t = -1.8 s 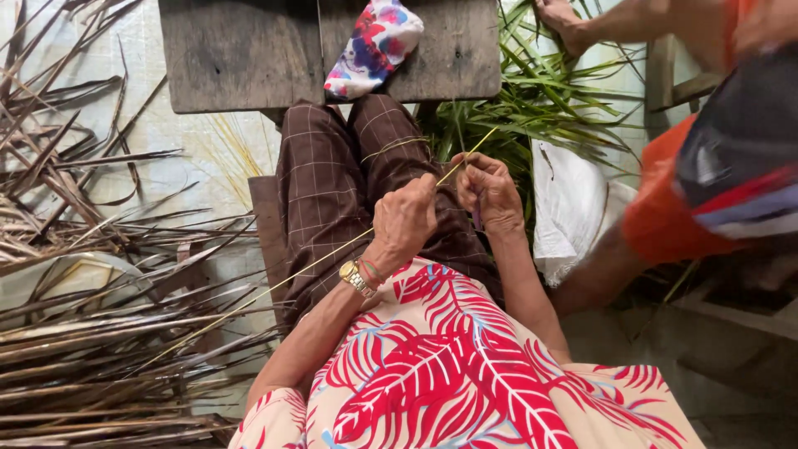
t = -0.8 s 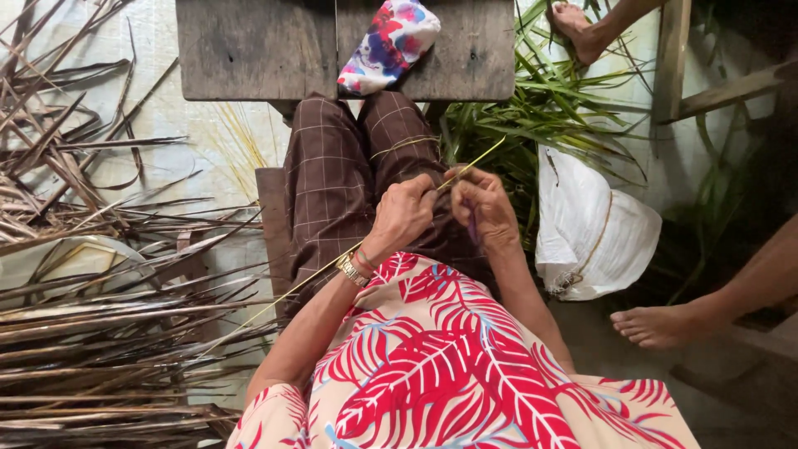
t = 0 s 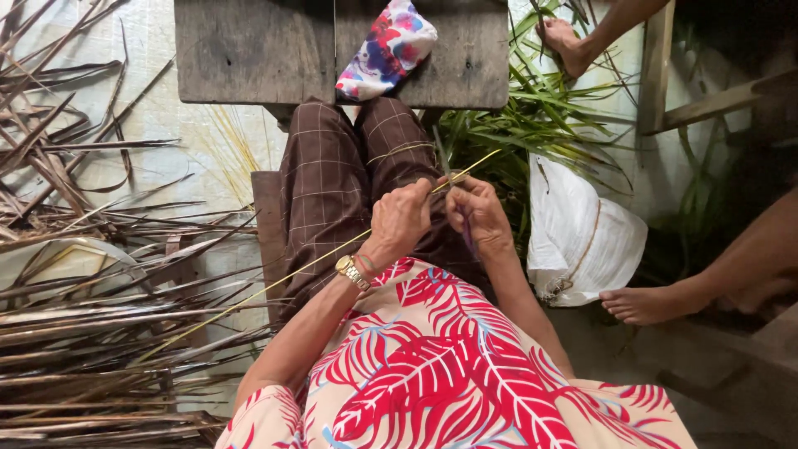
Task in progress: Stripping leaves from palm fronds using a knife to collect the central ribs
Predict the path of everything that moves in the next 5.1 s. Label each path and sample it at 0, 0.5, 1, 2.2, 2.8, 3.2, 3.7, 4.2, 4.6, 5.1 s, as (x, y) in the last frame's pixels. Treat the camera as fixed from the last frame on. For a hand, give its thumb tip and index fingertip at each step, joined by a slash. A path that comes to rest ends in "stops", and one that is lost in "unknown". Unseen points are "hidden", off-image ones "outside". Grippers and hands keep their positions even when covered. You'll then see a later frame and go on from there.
knife with purple handle: (454, 191) (504, 176) (463, 187) (431, 188) (430, 188) (433, 187) (429, 185) (463, 185) (494, 215) (484, 228)
thin yellow palm rib: (330, 256) (298, 269) (307, 252) (156, 147) hidden hidden hidden hidden hidden hidden
left hand: (427, 197)/(426, 197) (413, 211)/(409, 214) (426, 200)/(428, 199) (136, 143)/(167, 139) (158, 146)/(86, 141) (215, 184)/(223, 185) (238, 176)/(236, 173) (340, 125)/(290, 107) (342, 125)/(293, 104) (338, 124)/(296, 104)
right hand: (449, 192)/(442, 179) (506, 158)/(498, 151) (459, 182)/(450, 174) (427, 190)/(433, 180) (428, 192)/(433, 184) (431, 191)/(434, 184) (427, 191)/(428, 186) (453, 185)/(457, 179) (486, 213)/(490, 212) (474, 237)/(479, 238)

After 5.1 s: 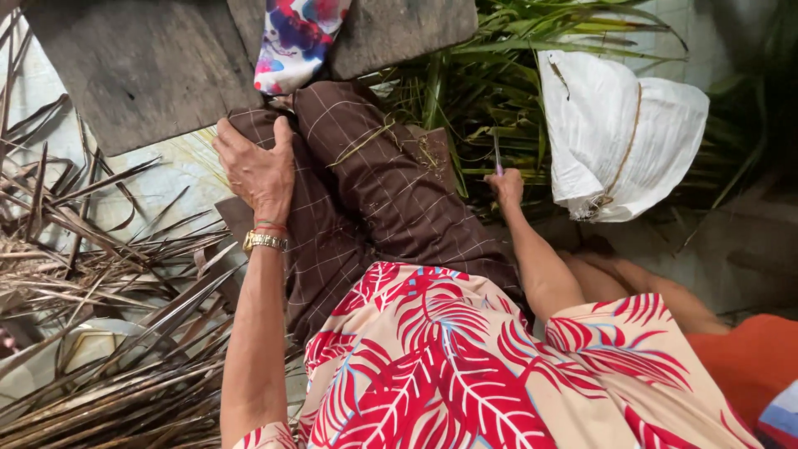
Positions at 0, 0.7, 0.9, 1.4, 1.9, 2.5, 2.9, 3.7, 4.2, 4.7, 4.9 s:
knife with purple handle: (499, 165) (464, 163) (463, 169) (476, 150) (473, 171) (534, 107) (497, 172) (494, 187) (510, 179) (515, 151) (492, 171)
left hand: (282, 122)/(224, 118) (283, 121)/(232, 117) (283, 122)/(232, 118) (284, 120)/(233, 115) (400, 158)/(402, 145) (414, 153)/(416, 147) (415, 156)/(418, 150) (420, 159)/(421, 154) (418, 159)/(420, 157) (436, 157)/(435, 152) (459, 149)/(467, 177)
right hand: (489, 178)/(495, 177) (464, 181)/(458, 172) (470, 183)/(462, 171) (468, 165)/(470, 160) (454, 176)/(457, 161) (519, 106)/(521, 84) (499, 182)/(497, 175) (498, 196)/(498, 193) (512, 183)/(519, 184) (520, 150)/(519, 147) (502, 164)/(498, 153)

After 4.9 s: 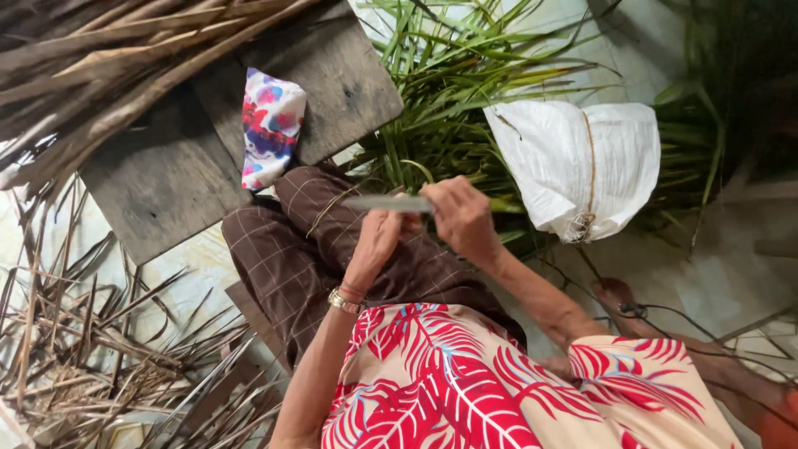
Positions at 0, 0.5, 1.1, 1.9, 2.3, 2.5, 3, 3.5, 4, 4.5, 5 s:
knife with purple handle: (421, 205) (385, 285) (519, 112) (447, 215) (445, 213) (440, 210) (419, 176) (419, 157) (424, 167) (450, 145) (465, 136)
long green palm leaflet with rib: (480, 202) (459, 170) (430, 124) (430, 125) (426, 127) (416, 129) (439, 123) (436, 138) (421, 176) (386, 202) (368, 216)
left hand: (401, 196)/(418, 217) (408, 217)/(411, 215) (388, 216)/(390, 210) (391, 202)/(391, 203) (393, 204)/(391, 205) (393, 204)/(391, 207) (401, 203)/(398, 205) (391, 212)/(386, 207) (386, 222)/(384, 214) (324, 258)/(329, 256) (307, 262)/(302, 270)
right hand: (428, 197)/(422, 189) (388, 267)/(362, 262) (498, 103)/(512, 78) (454, 223)/(450, 208) (450, 218)/(449, 208) (444, 215)/(440, 203) (425, 183)/(423, 172) (422, 167)/(421, 154) (428, 176)/(429, 165) (454, 154)/(454, 144) (468, 144)/(469, 136)

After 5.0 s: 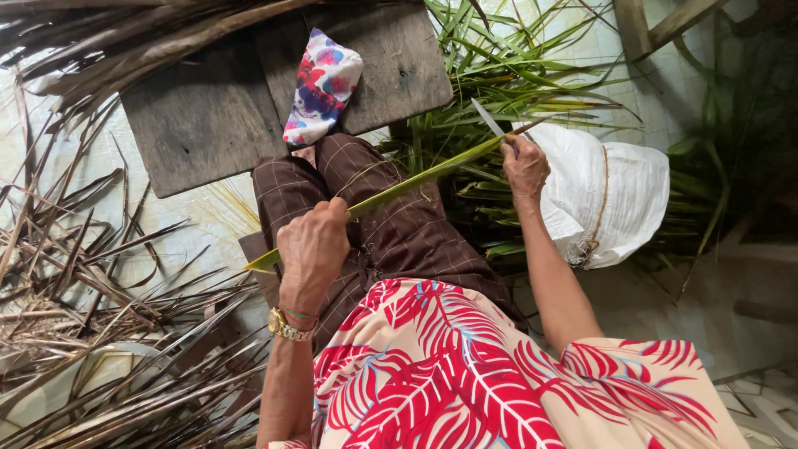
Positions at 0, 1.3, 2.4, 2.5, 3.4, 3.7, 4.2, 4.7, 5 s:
knife with purple handle: (503, 136) (483, 159) (444, 167) (451, 183) (414, 199) (424, 193) stops
long green palm leaflet with rib: (401, 188) (480, 109) (466, 118) (470, 122) (447, 122) (430, 144) (432, 163) (416, 186) (400, 206)
left hand: (345, 214)/(338, 221) (457, 169)/(458, 168) (435, 176)/(437, 172) (436, 178)/(436, 177) (407, 200)/(413, 199) (400, 218)/(405, 222) (369, 247)/(371, 247) (392, 220)/(396, 221) (353, 259)/(357, 264)
right hand: (504, 144)/(506, 137) (462, 170)/(467, 176) (450, 178)/(444, 164) (448, 175)/(442, 167) (411, 201)/(407, 188) (417, 190)/(414, 185) stops

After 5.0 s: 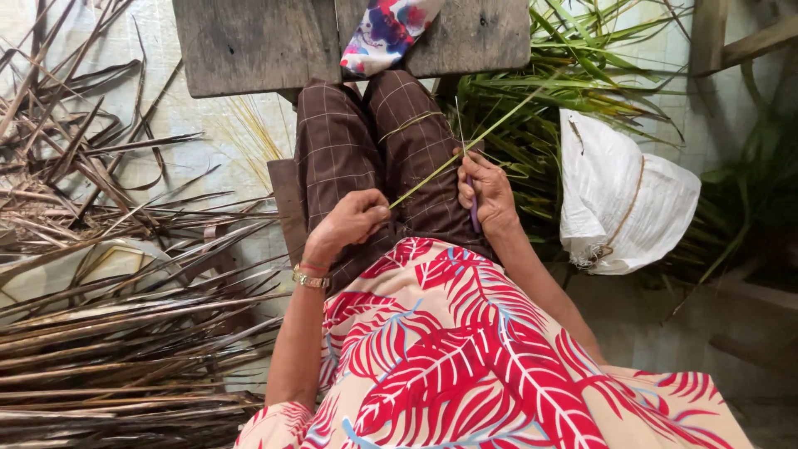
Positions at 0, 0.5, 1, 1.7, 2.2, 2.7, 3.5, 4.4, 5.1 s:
knife with purple handle: (466, 162) (465, 164) (468, 163) (464, 166) (481, 158) (480, 170) (516, 152) (459, 175) (460, 175)
long green palm leaflet with rib: (443, 168) (431, 180) (397, 205) (414, 195) (384, 210) (424, 185) (494, 147) (511, 115) (488, 117)
left hand: (384, 212)/(387, 217) (440, 175)/(441, 175) (397, 210)/(398, 215) (435, 183)/(439, 185) (396, 208)/(400, 211) (452, 167)/(457, 165) (429, 183)/(434, 188) (449, 166)/(454, 168) (443, 176)/(446, 177)
right hand: (462, 157)/(459, 152) (462, 159)/(459, 153) (464, 158)/(458, 152) (461, 160)/(460, 153) (479, 150)/(473, 145) (474, 169)/(471, 150) (508, 143)/(505, 130) (457, 182)/(455, 160) (457, 175)/(454, 162)

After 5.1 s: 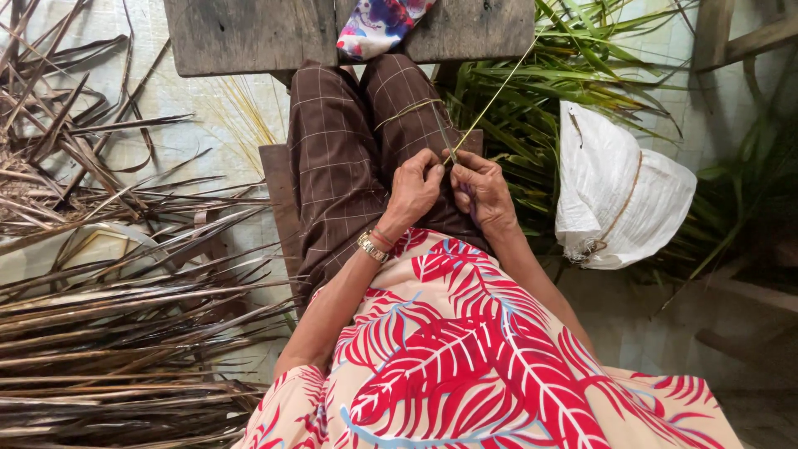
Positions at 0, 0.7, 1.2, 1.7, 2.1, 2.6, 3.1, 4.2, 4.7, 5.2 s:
knife with purple handle: (456, 166) (466, 157) (462, 163) (470, 159) (464, 160) (473, 155) (464, 160) (539, 172) (493, 143) (508, 141)
long green palm leaflet with rib: (486, 107) (475, 134) (458, 149) (429, 183) (431, 173) (405, 197) (409, 198) (344, 193) (424, 172) (473, 137)
left hand: (439, 167)/(442, 168) (406, 207)/(406, 208) (441, 167)/(443, 167) (404, 206)/(404, 204) (445, 163)/(447, 163) (403, 202)/(404, 201) (442, 169)/(444, 167) (360, 182)/(363, 178) (450, 158)/(451, 158) (421, 164)/(425, 166)
right hand: (453, 166)/(450, 153) (463, 157)/(460, 145) (457, 161)/(456, 150) (465, 154)/(459, 145) (460, 156)/(461, 145) (468, 151)/(466, 143) (461, 158)/(460, 147) (550, 143)/(545, 135) (482, 147)/(478, 132) (497, 134)/(496, 113)

